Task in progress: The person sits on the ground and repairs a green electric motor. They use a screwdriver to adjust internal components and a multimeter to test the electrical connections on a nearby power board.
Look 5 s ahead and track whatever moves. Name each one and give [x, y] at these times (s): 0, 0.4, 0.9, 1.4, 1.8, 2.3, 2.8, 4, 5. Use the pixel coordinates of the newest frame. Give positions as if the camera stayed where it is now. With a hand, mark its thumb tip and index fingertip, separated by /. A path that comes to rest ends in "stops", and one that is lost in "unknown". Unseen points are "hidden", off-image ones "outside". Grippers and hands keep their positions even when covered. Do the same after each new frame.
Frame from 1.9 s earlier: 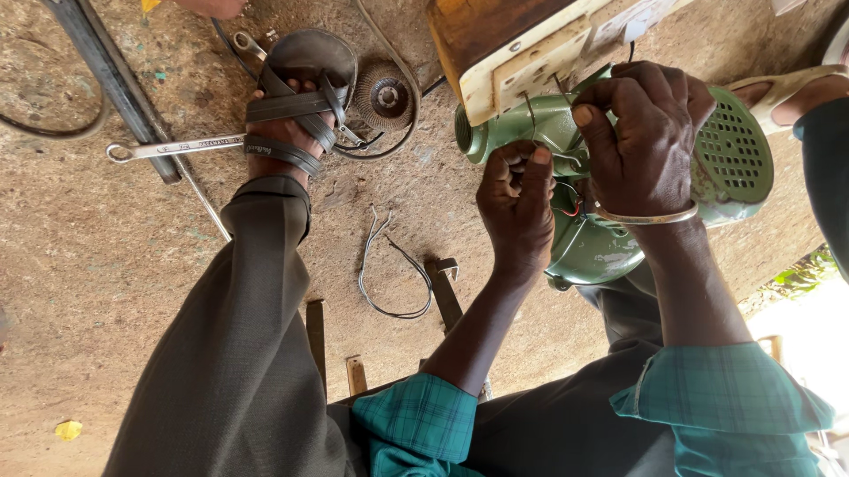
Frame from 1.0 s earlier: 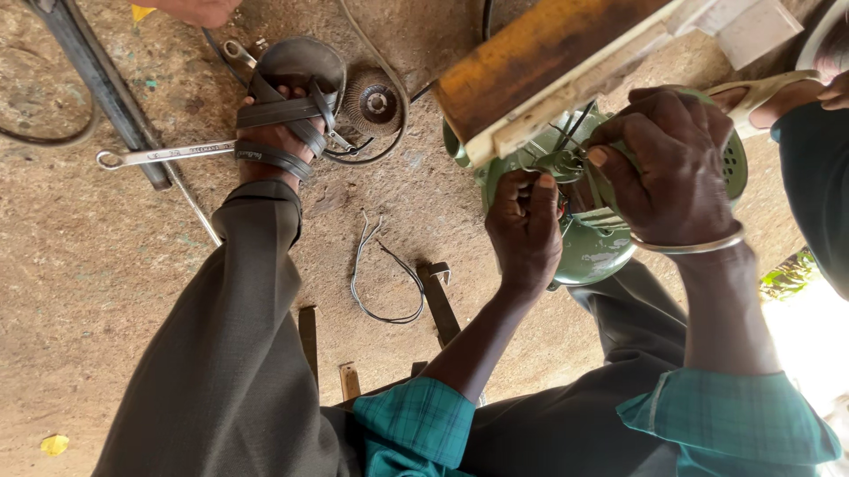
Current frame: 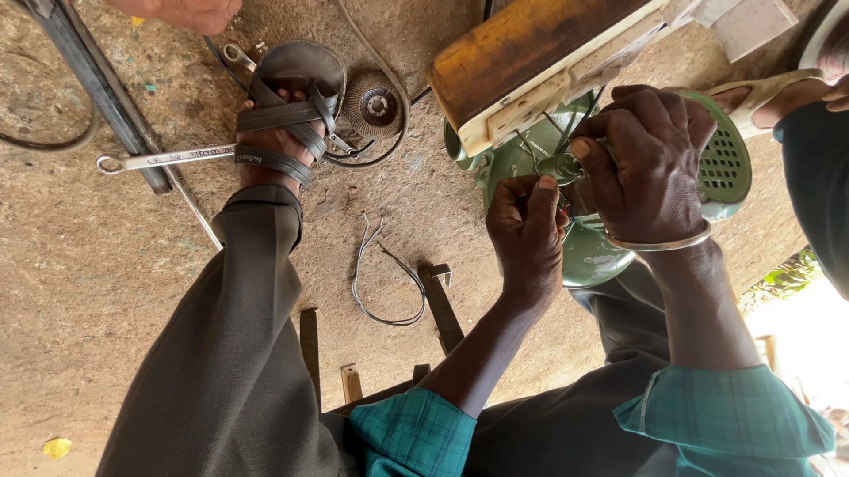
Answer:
thin motor lead wire: [535, 162] [537, 163] [522, 159] [522, 153] [524, 156] [517, 131] [514, 127] [516, 173] [523, 169]
thin motor lead wire: [564, 134] [560, 139] [564, 129] [555, 121] [560, 123] [538, 93] [543, 94] [579, 156] [577, 137]
left hand: [547, 181]/[548, 189] [547, 180]/[546, 191] [539, 176]/[537, 184] [532, 169]/[531, 176] [538, 171]/[536, 176] [525, 147]/[524, 154] [525, 144]/[524, 150] [505, 172]/[503, 177] [512, 166]/[509, 166]
right hand: [577, 141]/[590, 144] [575, 145]/[591, 148] [576, 132]/[590, 139] [578, 134]/[589, 135] [576, 127]/[588, 129] [560, 106]/[572, 106] [556, 96]/[570, 98] [587, 154]/[601, 154] [582, 138]/[608, 147]

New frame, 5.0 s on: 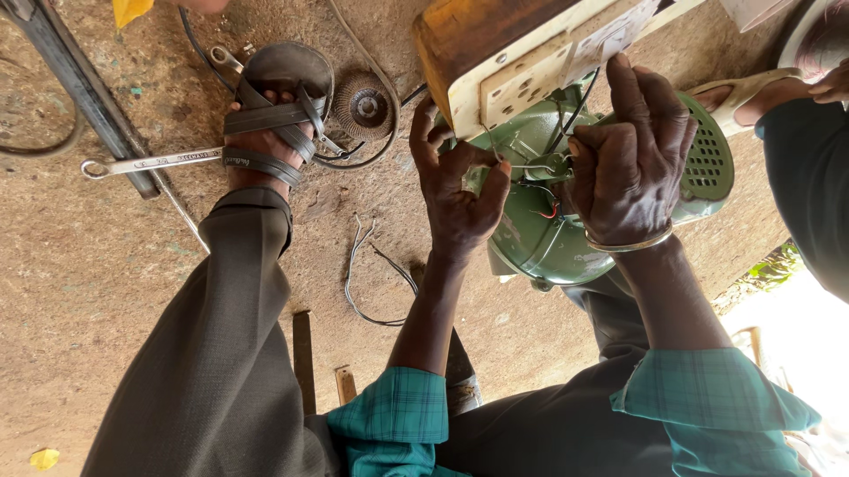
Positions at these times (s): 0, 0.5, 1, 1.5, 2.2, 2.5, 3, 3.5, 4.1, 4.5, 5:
thin motor lead wire: [512, 166] [521, 169] [523, 162] [528, 155] [525, 154] [523, 152] [578, 192] [552, 181] [545, 191] [550, 199] [568, 188]
thin motor lead wire: [564, 133] [568, 125] [558, 153] [558, 145] [546, 136] [549, 129] [596, 167] [594, 165] [609, 157] [600, 167] [596, 168]
left hand: [501, 162]/[498, 162] [505, 169]/[503, 167] [528, 176]/[526, 180] [539, 176]/[536, 175] [536, 171]/[532, 172] [535, 174]/[531, 174] [583, 198]/[581, 196] [555, 186]/[556, 185] [582, 229]/[577, 235] [556, 212]/[545, 219] [579, 198]/[549, 176]
right hand: [569, 134]/[595, 142] [576, 123]/[597, 137] [563, 156]/[579, 153] [567, 144]/[580, 150] [560, 141]/[570, 144] [561, 136]/[570, 139] [608, 162]/[616, 162] [603, 155]/[616, 157] [641, 139]/[634, 133] [617, 148]/[619, 151] [610, 159]/[615, 163]

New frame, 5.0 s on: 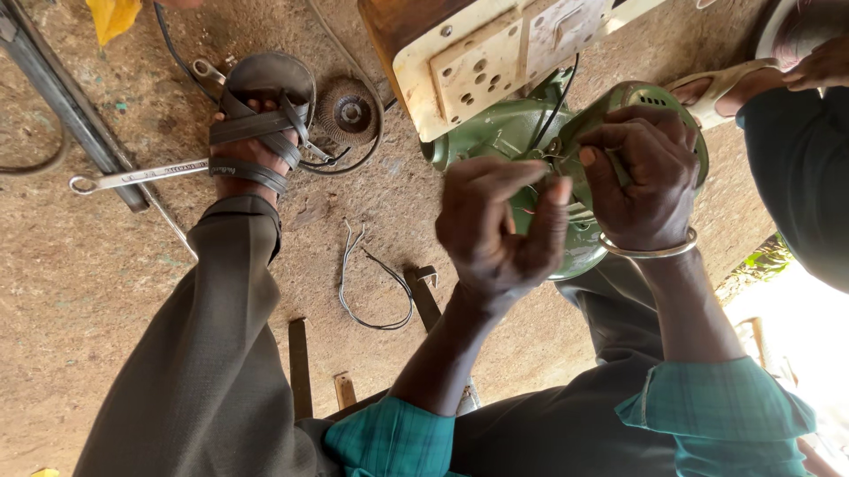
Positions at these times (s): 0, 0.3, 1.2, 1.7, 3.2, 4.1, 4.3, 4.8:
thin motor lead wire: [545, 175] [558, 165] [513, 222] [487, 202] [488, 167] [498, 174] [498, 178] [502, 185]
thin motor lead wire: [573, 155] [573, 159] [573, 175] [550, 189] [526, 134] [538, 142] [554, 145] [554, 151]
left hand: [553, 182]/[523, 162] [568, 173]/[552, 163] [521, 233]/[528, 243] [488, 218]/[487, 211] [499, 190]/[494, 180] [509, 199]/[500, 190] [506, 193]/[499, 182] [510, 202]/[508, 188]
right hand: [586, 145]/[591, 148] [581, 152]/[589, 154] [591, 172]/[591, 164] [561, 189]/[586, 199] [546, 158]/[576, 170] [556, 146]/[580, 159] [569, 142]/[584, 147] [566, 156]/[572, 162]

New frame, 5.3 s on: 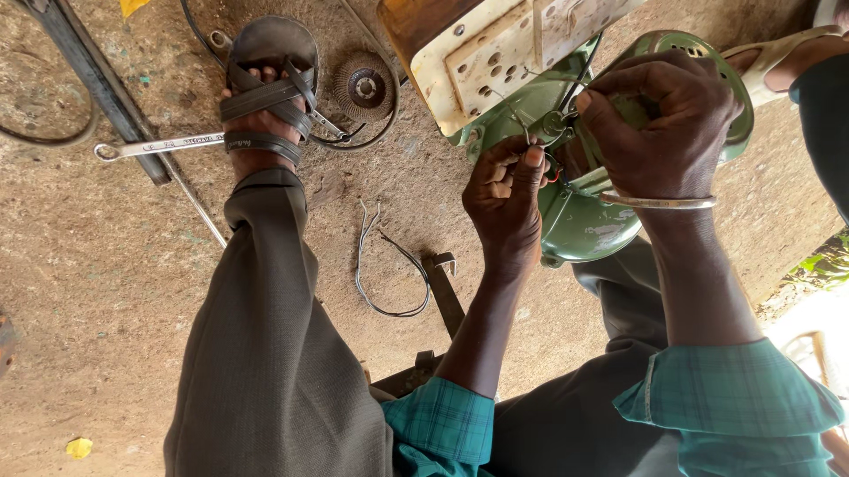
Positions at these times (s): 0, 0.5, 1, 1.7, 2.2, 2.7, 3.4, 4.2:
thin motor lead wire: [525, 135] [511, 132] [518, 132] [551, 153] [553, 149] [532, 131] [555, 139] [508, 161]
thin motor lead wire: [564, 82] [551, 82] [559, 86] [585, 101] [584, 90] [570, 77] [568, 92] [613, 106]
left hand: [536, 157]/[532, 146] [524, 151]/[522, 141] [531, 153]/[533, 147] [557, 171]/[555, 163] [560, 169]/[556, 161] [543, 158]/[542, 150] [561, 161]/[558, 151] [508, 168]/[502, 167]
right hand: [596, 104]/[600, 98] [577, 107]/[587, 103] [578, 108]/[589, 101] [616, 129]/[617, 121] [614, 120]/[615, 115] [612, 109]/[609, 107] [606, 121]/[607, 122] [651, 108]/[659, 103]

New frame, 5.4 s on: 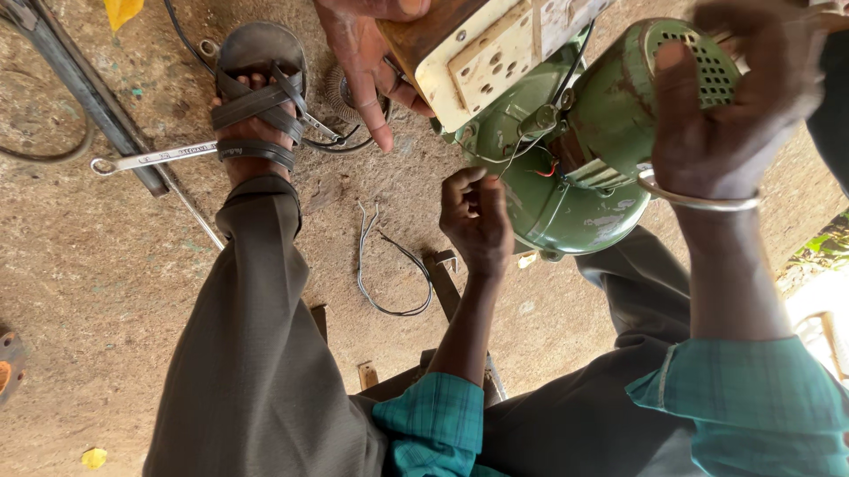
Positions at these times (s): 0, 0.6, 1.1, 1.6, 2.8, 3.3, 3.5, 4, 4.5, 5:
thin motor lead wire: [497, 162] [497, 162] [497, 162] [488, 167] [479, 164] [477, 164] [477, 164] [481, 164] [483, 162] [507, 161]
left hand: [489, 177]/[485, 174] [448, 178]/[446, 176] [466, 170]/[465, 163] [500, 169]/[501, 154] [464, 168]/[461, 159] [465, 169]/[464, 160] [466, 169]/[464, 161] [485, 165]/[486, 152] [515, 157]/[504, 150] [524, 177]/[523, 171]

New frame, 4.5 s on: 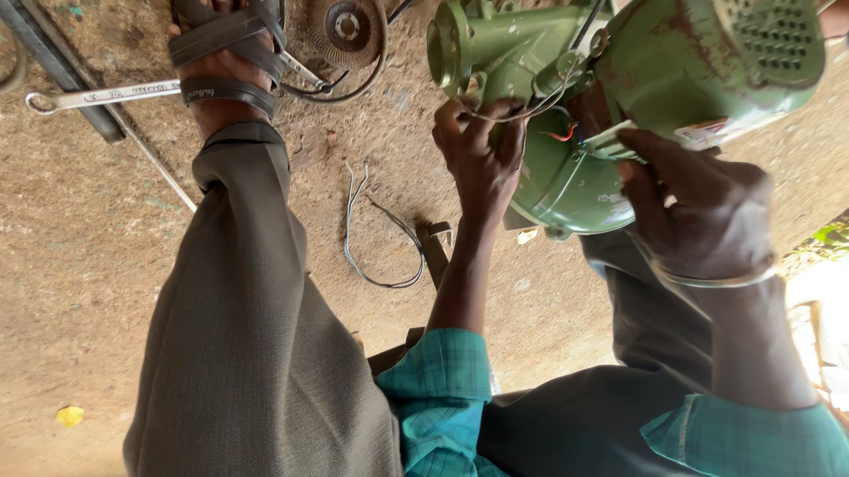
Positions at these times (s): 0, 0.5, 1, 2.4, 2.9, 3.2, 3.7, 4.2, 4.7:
looped piece of thin wire: [382, 240] [382, 240] [382, 240] [382, 240] [382, 240] [382, 240] [382, 240] [406, 248] [501, 324]
thin motor lead wire: [488, 118] [516, 117] [496, 117] [495, 123] [495, 123] hidden hidden hidden hidden
left hand: [525, 115]/[513, 106] [534, 138]/[533, 131] [511, 126]/[506, 112] [440, 116]/[439, 116] [433, 103]/[430, 101] [336, 94]/[334, 91] [335, 215]/[329, 217] [363, 173]/[348, 178] [442, 209]/[413, 213]
right hand: [623, 161]/[622, 133] [598, 124]/[585, 99] [574, 129]/[567, 100] [574, 184]/[558, 140] [571, 209]/[560, 151] [649, 316]/[683, 252] [647, 412]/[686, 356] [685, 363]/[709, 297] [658, 365]/[685, 315]

